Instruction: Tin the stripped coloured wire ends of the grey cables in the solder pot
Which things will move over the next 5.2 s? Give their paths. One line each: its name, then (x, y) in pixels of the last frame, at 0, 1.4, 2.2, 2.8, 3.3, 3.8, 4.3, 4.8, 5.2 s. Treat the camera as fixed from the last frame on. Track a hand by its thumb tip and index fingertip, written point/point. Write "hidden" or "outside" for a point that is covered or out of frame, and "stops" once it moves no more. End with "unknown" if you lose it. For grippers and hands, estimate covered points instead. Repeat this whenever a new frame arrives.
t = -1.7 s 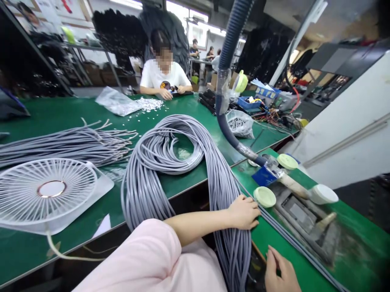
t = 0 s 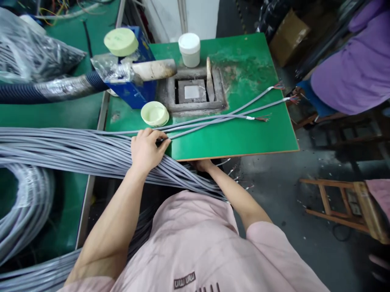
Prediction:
grey cable with stripped coloured wire ends: (253, 101) (211, 128) (228, 159) (231, 164) (229, 166) (230, 159) (228, 151) (226, 152) (227, 147)
left hand: (169, 140)/(166, 138) (155, 147)/(152, 150) (195, 166)/(199, 159) (202, 164)/(205, 166) (184, 154)/(188, 161) (187, 152)/(191, 158) (184, 156)/(190, 159) (178, 158)/(183, 159) (180, 155)/(185, 156)
right hand: (187, 162)/(186, 158) (200, 133)/(193, 132) (220, 175)/(212, 176) (214, 176)/(210, 180) (209, 177)/(206, 183) (207, 170)/(203, 166) (190, 158)/(191, 150) (187, 161)/(188, 148) (187, 152)/(190, 157)

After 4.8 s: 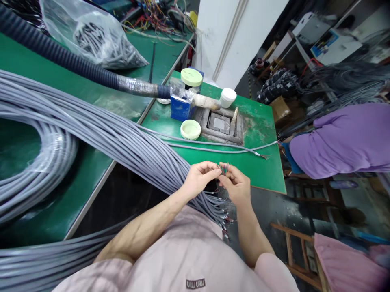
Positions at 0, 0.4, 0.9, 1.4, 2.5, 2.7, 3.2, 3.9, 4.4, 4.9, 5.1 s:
grey cable with stripped coloured wire ends: (225, 177) (227, 173) (220, 137) (211, 132) (236, 133) (236, 133) (227, 130) (213, 132) (237, 132) stops
left hand: (224, 170)/(219, 172) (221, 169)/(218, 171) (193, 160)/(194, 161) stops
right hand: (219, 174)/(219, 165) (222, 168)/(219, 172) (204, 125)/(209, 134) (193, 123)/(195, 128) (226, 122)/(226, 125) (226, 123)/(226, 126) (213, 118)/(214, 126) (198, 122)/(199, 127) (228, 121)/(227, 124) stops

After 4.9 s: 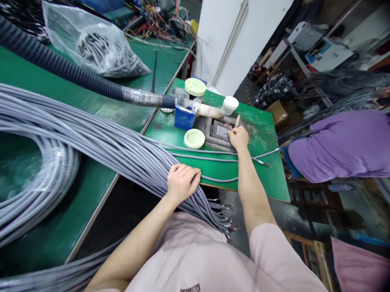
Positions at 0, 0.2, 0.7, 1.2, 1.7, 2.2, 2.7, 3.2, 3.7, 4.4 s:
grey cable with stripped coloured wire ends: (238, 140) (238, 141) (227, 160) (219, 177) (213, 183) (209, 182) (215, 193) (213, 187) stops
left hand: (199, 173)/(200, 172) (199, 172)/(199, 172) (202, 172)/(201, 167) (215, 178)/(206, 178) (214, 178)/(212, 182) (218, 184)/(207, 187) (218, 186)/(218, 188) (216, 186)/(215, 191) stops
right hand: (228, 131)/(228, 134) (228, 131)/(228, 134) (217, 154)/(219, 161) (214, 175)/(212, 177) (212, 183)/(209, 186) (206, 174)/(207, 170) (244, 158)/(239, 163) (213, 171)/(212, 173) (221, 167)/(219, 172) (213, 171)/(213, 178)

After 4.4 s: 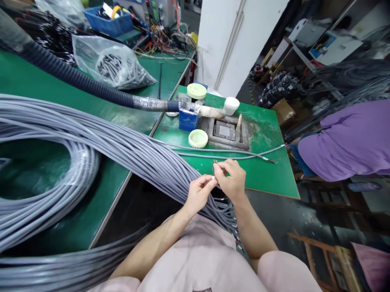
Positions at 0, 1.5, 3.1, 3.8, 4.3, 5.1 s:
grey cable with stripped coloured wire ends: (216, 182) (236, 120) hidden (249, 119) (217, 193) (214, 194)
left hand: (219, 180)/(218, 183) (205, 172)/(208, 169) (204, 172)/(207, 168) (205, 172)/(207, 169) (209, 171)/(215, 186) (209, 176)/(218, 186)
right hand: (216, 165)/(216, 173) (219, 119)/(215, 123) unknown

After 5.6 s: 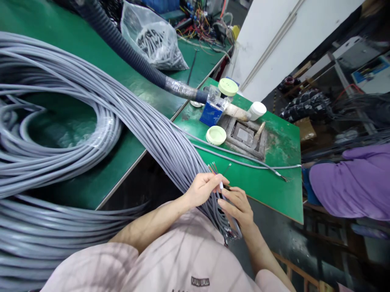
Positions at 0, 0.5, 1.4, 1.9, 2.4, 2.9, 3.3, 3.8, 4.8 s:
grey cable with stripped coloured wire ends: (224, 194) (224, 193) (230, 200) (230, 200) (234, 199) stops
left hand: (225, 174)/(228, 186) (227, 175)/(228, 186) (235, 186)/(224, 198) (235, 186)/(223, 198) (232, 178)/(227, 176) (232, 171)/(225, 176) (231, 172)/(224, 177) (230, 173)/(224, 177) (230, 180)/(228, 182)

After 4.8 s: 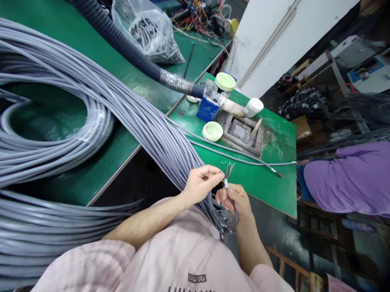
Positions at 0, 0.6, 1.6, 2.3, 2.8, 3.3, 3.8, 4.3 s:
grey cable with stripped coloured wire ends: (229, 192) (226, 191) (229, 180) (249, 163) (242, 154) (240, 154) (259, 151) (258, 153)
left hand: (225, 175)/(223, 178) (222, 166)/(222, 166) (221, 169)/(219, 171) (213, 163)/(215, 162) (213, 167)/(214, 167) stops
right hand: (229, 188)/(223, 199) (224, 186)/(220, 198) (222, 179)/(221, 175) (230, 140)/(230, 144) (220, 129)/(221, 133) (219, 130)/(219, 134) (245, 129)/(247, 134) (247, 131)/(247, 134)

